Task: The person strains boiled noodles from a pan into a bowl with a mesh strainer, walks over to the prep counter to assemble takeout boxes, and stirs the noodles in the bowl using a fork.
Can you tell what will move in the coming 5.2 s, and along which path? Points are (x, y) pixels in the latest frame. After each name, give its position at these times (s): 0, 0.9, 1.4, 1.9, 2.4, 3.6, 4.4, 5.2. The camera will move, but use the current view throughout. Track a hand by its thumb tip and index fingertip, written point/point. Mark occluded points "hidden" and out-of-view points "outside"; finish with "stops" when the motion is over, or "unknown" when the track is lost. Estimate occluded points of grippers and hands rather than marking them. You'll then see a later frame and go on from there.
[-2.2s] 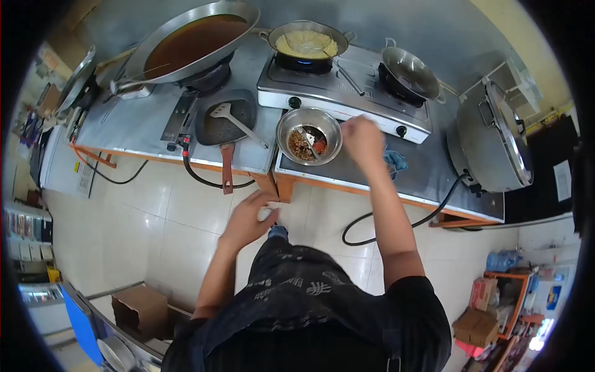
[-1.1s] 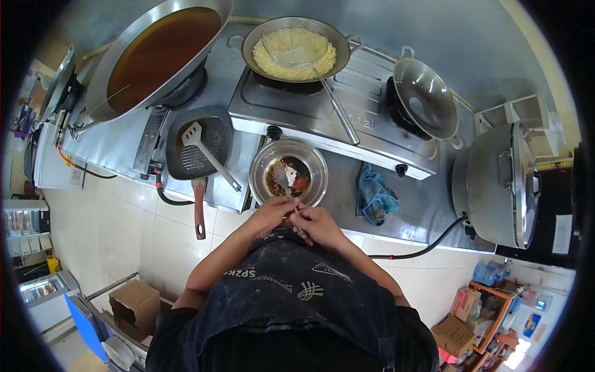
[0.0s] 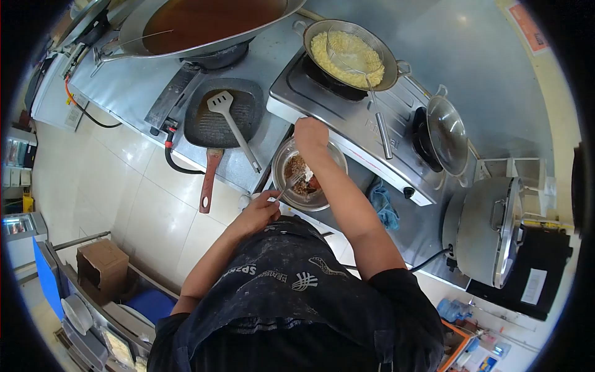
wire mesh strainer with metal handle: (350, 55) (365, 39) (372, 53) (362, 52) (358, 54) (367, 61) (364, 58) (393, 48)
metal fork: (289, 184) (284, 178) (267, 183) (254, 182) (237, 175) (219, 163) (241, 168) (230, 170)
boiled yellow noodles: (347, 60) (347, 60) (342, 57) (338, 58) (343, 62) (342, 54) (340, 53) (355, 44)
left hand: (278, 205)/(282, 196) (268, 197)/(269, 187) (259, 198)/(259, 191) (247, 194)/(247, 185) (235, 201)/(232, 194) (216, 193)/(214, 186) (229, 192)/(229, 185) (223, 196)/(222, 190)
right hand: (303, 129)/(303, 131) (417, 99)/(420, 96) (410, 91)/(410, 87) (422, 83)/(414, 81) (414, 72)/(403, 68) (399, 98)/(391, 93) (371, 111)/(374, 122) (418, 103)/(407, 111)

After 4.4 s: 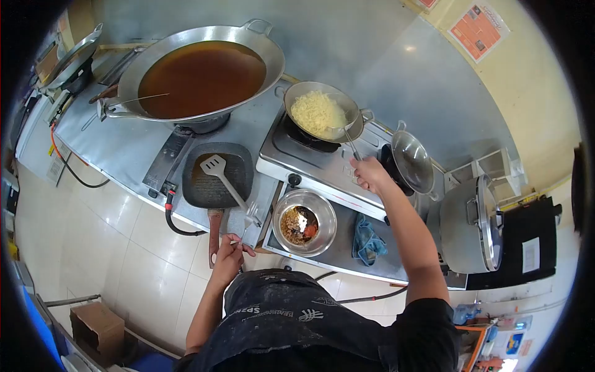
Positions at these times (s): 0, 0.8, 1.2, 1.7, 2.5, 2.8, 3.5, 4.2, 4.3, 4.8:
wire mesh strainer with metal handle: (335, 113) (361, 104) (383, 87) (379, 94) (387, 107) (400, 101) (383, 206) (315, 227) (313, 230) (340, 231)
metal fork: (248, 223) (240, 225) (235, 224) (222, 224) (155, 288) (142, 271) (141, 243) (146, 244) (147, 244) (144, 236)
boiled yellow noodles: (315, 113) (328, 104) (346, 83) (349, 87) (353, 91) (364, 80) (353, 179) (302, 224) stops
left hand: (240, 245)/(239, 239) (235, 250)/(234, 244) (228, 249)/(228, 243) (213, 248)/(213, 244) (160, 311)/(157, 308) (147, 297)/(145, 293) (138, 267)/(138, 262) (143, 269)/(142, 265) (144, 267)/(143, 263) (140, 259)/(139, 256)
right hand: (349, 159)/(352, 168) (385, 145)/(378, 154) (408, 127)/(402, 136) (402, 127)/(396, 135) (399, 127)/(392, 135) (416, 133)/(408, 142) (400, 281)/(383, 288) (328, 297)/(337, 301) (331, 300)/(340, 303) (337, 310)/(344, 310)

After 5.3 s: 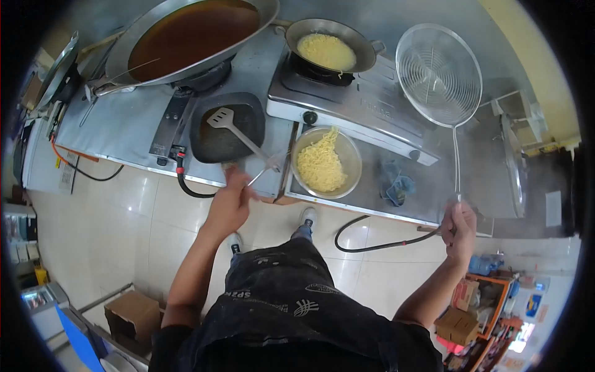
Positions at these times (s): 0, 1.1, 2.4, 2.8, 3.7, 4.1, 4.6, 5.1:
wire mesh strainer with metal handle: (441, 80) (414, 57) (335, 37) (336, 38) (379, 16) (403, 8) (467, 82) (342, 170)
metal fork: (263, 171) (307, 148) (276, 138) (251, 144) (220, 164) (220, 168) (236, 193) (245, 229)
left hand: (248, 192)/(251, 182) (287, 153)/(290, 149) (252, 158)/(255, 153) (230, 168)/(233, 164) (197, 186)/(199, 181) (194, 183)/(197, 180) (209, 214)/(212, 210) (219, 249)/(223, 245)
right hand: (459, 202)/(447, 208) (449, 141)/(452, 133) (394, 66)/(394, 66) (389, 75)/(390, 76) (430, 68)/(437, 86) (462, 80)/(456, 86) (503, 197)/(492, 195) (389, 245)/(389, 226)

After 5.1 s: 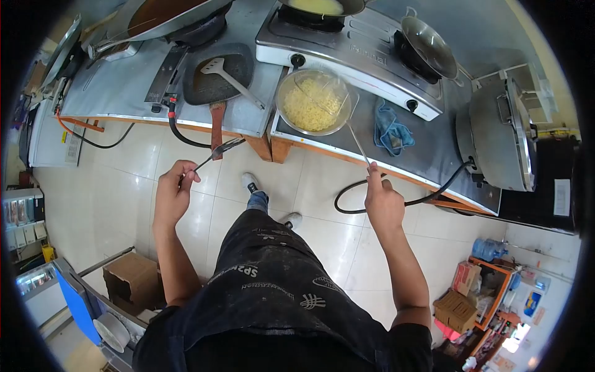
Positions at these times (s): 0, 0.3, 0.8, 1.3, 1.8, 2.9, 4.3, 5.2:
wire mesh strainer with metal handle: (323, 100) (329, 99) outside outside outside outside outside (320, 108)
metal fork: (218, 153) (227, 124) (216, 84) (213, 122) (201, 121) (178, 132) (179, 95) (217, 62)
left hand: (190, 172)/(194, 169) (199, 140)/(203, 137) (190, 100)/(194, 98) (199, 147)/(200, 144) (189, 145)/(191, 143) (169, 160)/(171, 158) (160, 118)/(163, 114) (196, 73)/(200, 71)
right hand: (376, 187)/(376, 163) (373, 190)/(378, 175) (429, 81)/(429, 73) (382, 14)/(370, 2) (390, 6)/(381, 10) (381, 9)/(369, 1) (440, 29)/(431, 24) (370, 182)/(370, 155)

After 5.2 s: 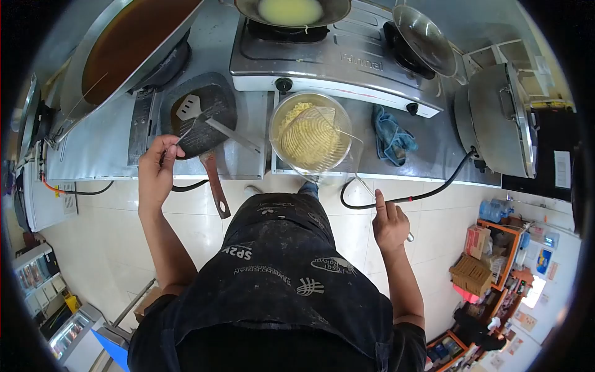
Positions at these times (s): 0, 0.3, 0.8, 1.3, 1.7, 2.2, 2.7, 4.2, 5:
wire mesh strainer with metal handle: (320, 142) (323, 147) (349, 133) (369, 75) outside outside (303, 1) (323, 125) (318, 141)
metal fork: (193, 126) (195, 123) (195, 122) (221, 96) (261, 97) (206, 179) (208, 177) (206, 147) (199, 150)
left hand: (174, 146)/(178, 142) (174, 145)/(179, 139) (175, 143)/(179, 137) (194, 118)/(198, 113) (240, 121)/(241, 116) (202, 210)/(203, 206) (204, 204)/(207, 200) (192, 168)/(195, 164) (183, 166)/(187, 161)
right hand: (382, 214)/(381, 190) (387, 213)/(382, 191) (381, 203)/(381, 199) (421, 162)/(410, 159) outside/(390, 1) outside (380, 3)/(373, 4) (397, 167)/(391, 158) (368, 211)/(367, 191)

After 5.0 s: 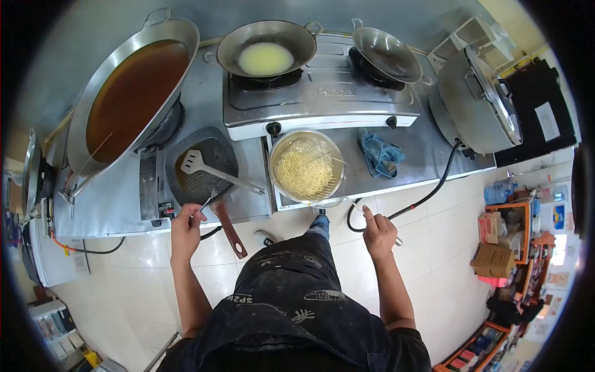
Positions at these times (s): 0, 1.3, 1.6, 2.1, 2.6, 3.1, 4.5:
wire mesh strainer with metal handle: (313, 173) (275, 25) (286, 18) (250, 44) (296, 41) (328, 150) (282, 54)
metal fork: (210, 198) (254, 206) (260, 198) (242, 209) (221, 210) (259, 180) (306, 189)
left hand: (198, 214)/(200, 209) (248, 231)/(249, 228) (251, 223)/(252, 220) (236, 235)/(238, 231) (216, 237)/(216, 232) (244, 203)/(244, 200) (296, 183)/(297, 176)
right hand: (372, 225)/(366, 206) (333, 62)/(333, 62) (343, 45)/(340, 44) (295, 57)/(297, 63) (377, 94)/(373, 94) (395, 173)/(385, 165) (364, 176)/(368, 175)

